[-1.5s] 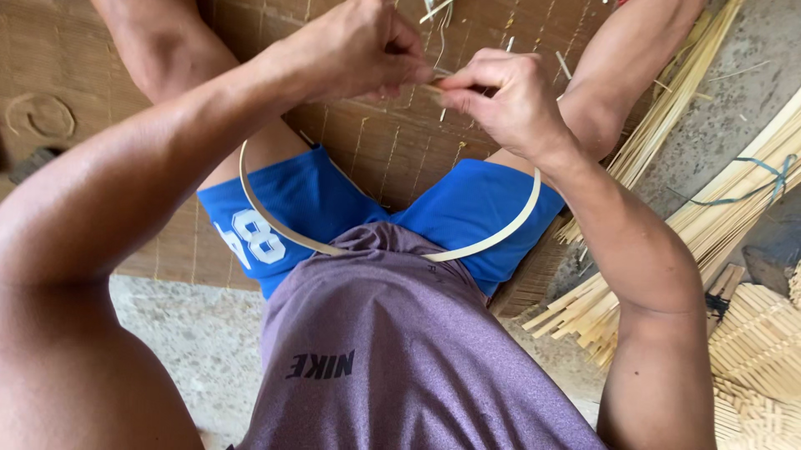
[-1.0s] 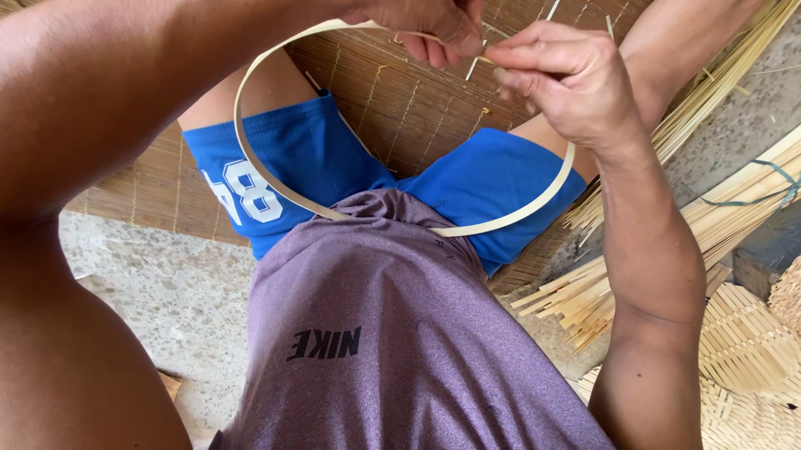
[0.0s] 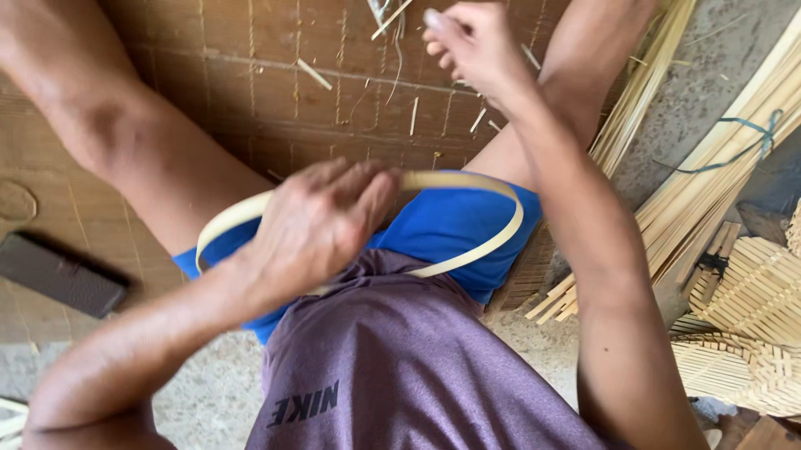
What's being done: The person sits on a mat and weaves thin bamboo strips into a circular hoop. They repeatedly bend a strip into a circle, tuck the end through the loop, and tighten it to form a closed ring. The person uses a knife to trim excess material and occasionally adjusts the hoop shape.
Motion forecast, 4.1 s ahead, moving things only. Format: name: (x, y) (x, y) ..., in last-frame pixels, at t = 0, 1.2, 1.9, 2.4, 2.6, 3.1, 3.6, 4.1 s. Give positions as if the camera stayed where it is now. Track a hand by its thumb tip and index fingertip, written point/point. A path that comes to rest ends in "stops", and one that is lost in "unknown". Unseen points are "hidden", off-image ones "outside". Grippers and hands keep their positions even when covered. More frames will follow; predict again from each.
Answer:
bamboo strip hoop: (360, 231) (425, 239) (409, 234) (407, 244) (410, 246) (392, 243) (419, 253) (397, 232)
thin bamboo binding strip: hidden (460, 55) (426, 130) (408, 229) (460, 351) (424, 209) (389, 84) (387, 286)
left hand: (375, 206)/(386, 177) (402, 235)/(422, 199) (387, 232)/(407, 197) (374, 234)/(405, 201) (374, 235)/(399, 211) (393, 204)/(399, 195) (407, 227)/(418, 200) (385, 200)/(364, 178)
right hand: (423, 28)/(423, 49) (432, 184)/(436, 174) (434, 252)/(414, 239) (414, 272)/(405, 261) (420, 249)/(421, 235) (428, 191)/(425, 181) (385, 169)/(401, 181) (406, 207)/(403, 195)

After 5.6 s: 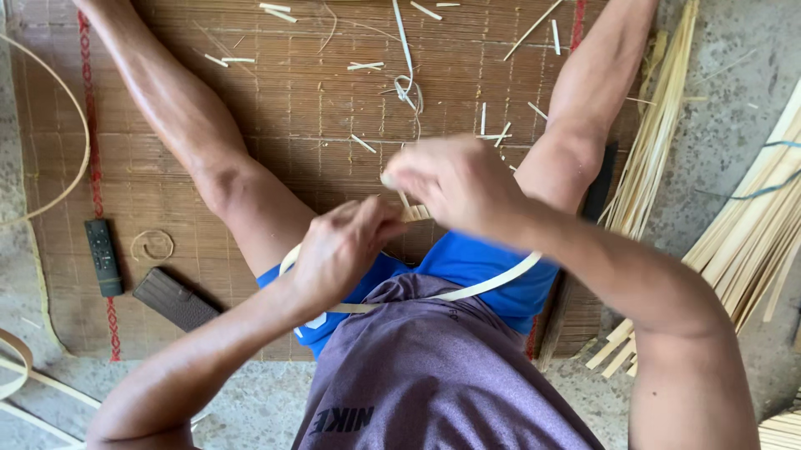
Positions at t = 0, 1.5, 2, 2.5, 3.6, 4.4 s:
bamboo strip hoop: (411, 259) (428, 305) (419, 345) (406, 301) (357, 271) (428, 306)
thin bamboo binding strip: (405, 202) (401, 173) (371, 240) (467, 173) (383, 127) hidden
long knife with wooden handle: (593, 210) hidden hidden hidden (520, 282) (470, 233)
left hand: (396, 223)/(388, 209) (376, 179)/(375, 168) (357, 243)/(360, 242) (348, 190)/(344, 183) (354, 142)/(353, 137) (376, 156)/(374, 150)
right hand: (387, 197)/(386, 190) (430, 182)/(431, 177) (385, 244)/(381, 249) (544, 164)/(542, 155) (525, 234)/(513, 175) (447, 159)/(444, 113)

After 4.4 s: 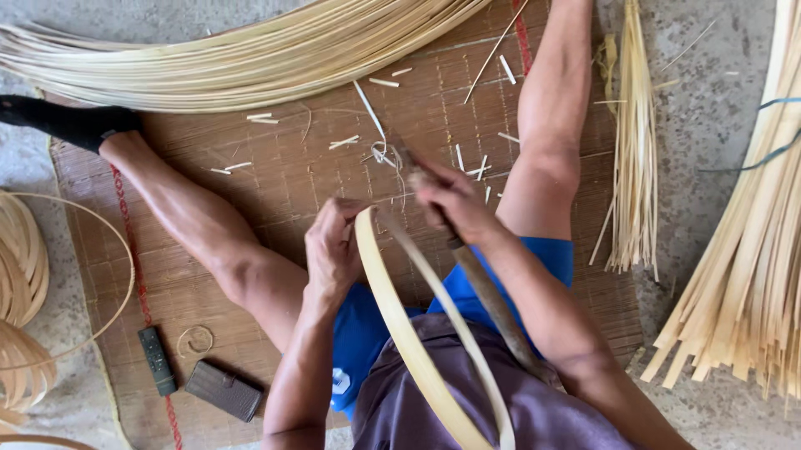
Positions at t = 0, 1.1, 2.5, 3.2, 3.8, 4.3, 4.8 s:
bamboo strip hoop: (432, 331) (363, 201) (398, 134) (355, 94) (360, 126) (349, 109) (337, 107)
long knife with wooden handle: (463, 256) hidden (595, 332) hidden hidden hidden hidden
left hand: (357, 208)/(354, 203) (279, 119)/(271, 141) (274, 203)/(266, 167) (299, 208)/(265, 173) (285, 210)/(261, 178) (283, 208)/(268, 180) (280, 206)/(249, 173)
right hand: (422, 195)/(413, 158) (477, 166)/(470, 120) (389, 4)/outside (490, 56)/(490, 16) (486, 74)/(473, 45) (489, 75)/(486, 34) (462, 100)/(469, 53)

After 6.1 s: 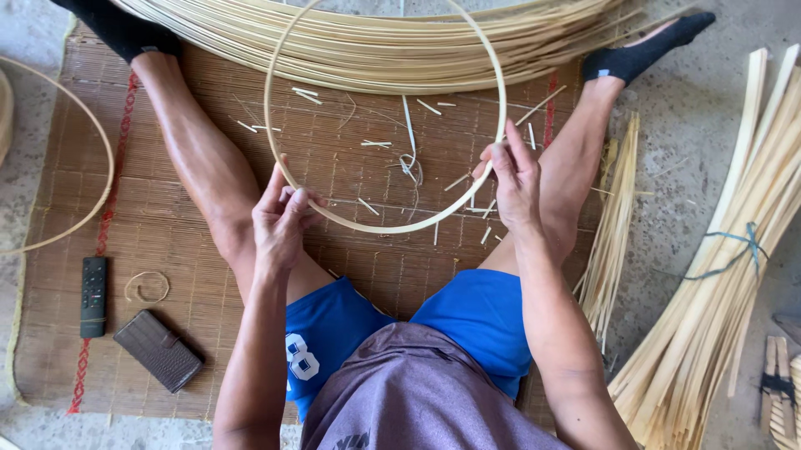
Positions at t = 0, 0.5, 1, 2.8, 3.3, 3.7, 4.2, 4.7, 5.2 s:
bamboo strip hoop: (386, 109) outside stops
bamboo strip for a hoop: hidden hidden hidden hidden (399, 259) (377, 294) (396, 283) (386, 271) (387, 272)
left hand: (300, 194)/(279, 159) outside (252, 128)/(265, 121) (104, 140)/(134, 102) (107, 162)/(78, 139) (76, 118)/(80, 100) (399, 212)/(395, 212) (400, 202)/(393, 207) (404, 208)/(399, 212)
right hand: (489, 147)/(498, 114) (485, 172)/(479, 157) (482, 184)/(475, 173) unknown

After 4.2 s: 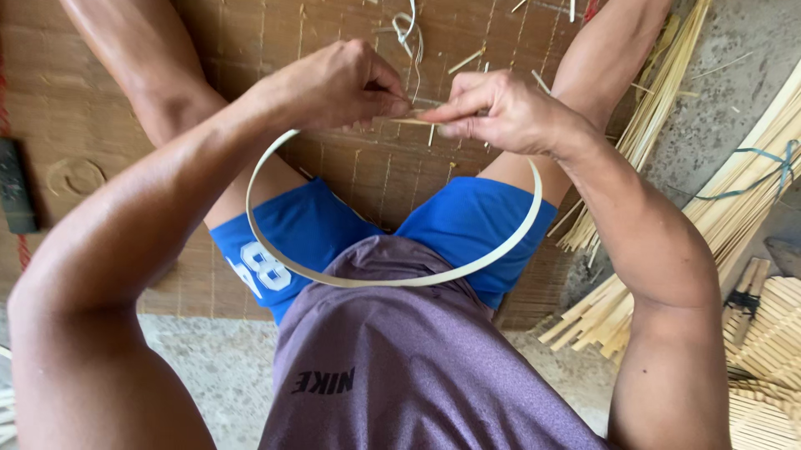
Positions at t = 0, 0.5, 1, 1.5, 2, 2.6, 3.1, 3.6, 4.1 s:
bamboo strip for a hoop: (393, 200) (381, 183) (383, 185) (380, 187) (386, 185) (443, 219) (423, 224) (443, 225) (454, 241)
thin bamboo binding strip: hidden hidden hidden hidden hidden hidden hidden (709, 131) (478, 101)
left hand: (405, 109)/(400, 109) (407, 95)/(396, 101) (411, 104)/(403, 109) (406, 113)/(401, 117) (419, 106)/(413, 111) (415, 171)/(424, 162) (387, 177)/(384, 167) (407, 205)/(436, 188) (429, 243)/(452, 211)
right hand: (448, 136)/(426, 119) (440, 123)/(426, 94) (444, 124)/(429, 104) (446, 130)/(426, 111) (450, 121)/(442, 109) (642, 120)/(636, 112) (591, 230)/(588, 236) (651, 264)/(645, 255) (455, 188)/(460, 188)

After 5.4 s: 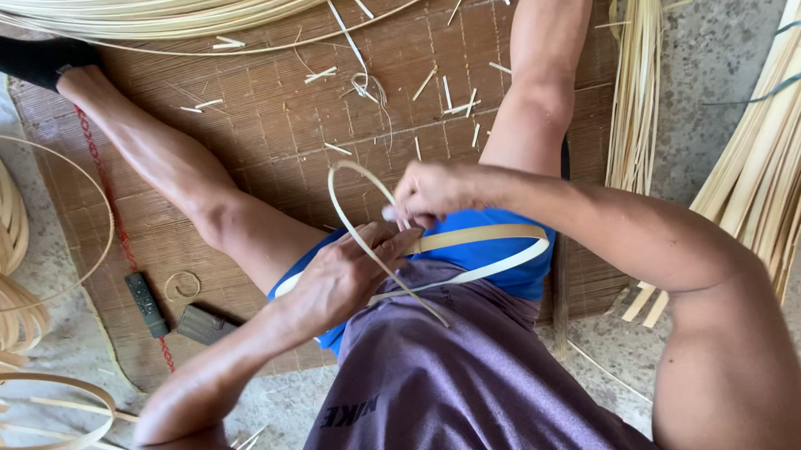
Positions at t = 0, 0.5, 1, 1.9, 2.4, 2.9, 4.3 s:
bamboo strip for a hoop: (411, 269) (403, 267) (398, 272) (401, 260) (395, 257) (408, 261) (370, 193)
thin bamboo binding strip: (344, 212) (393, 315) (303, 202) (392, 270) (347, 172) (351, 160) (484, 143)
left hand: (396, 269)/(408, 236) (393, 239)/(396, 226) (386, 238)/(387, 231) (385, 222)/(384, 206) (380, 218)/(388, 211) (390, 236)/(386, 212) (352, 169)/(347, 158)
right hand: (391, 217)/(412, 230) (400, 266)/(390, 255) (402, 211)/(416, 211) (403, 263)/(390, 251) (396, 207)/(399, 200) (350, 199)/(371, 208) (400, 156)/(405, 155)

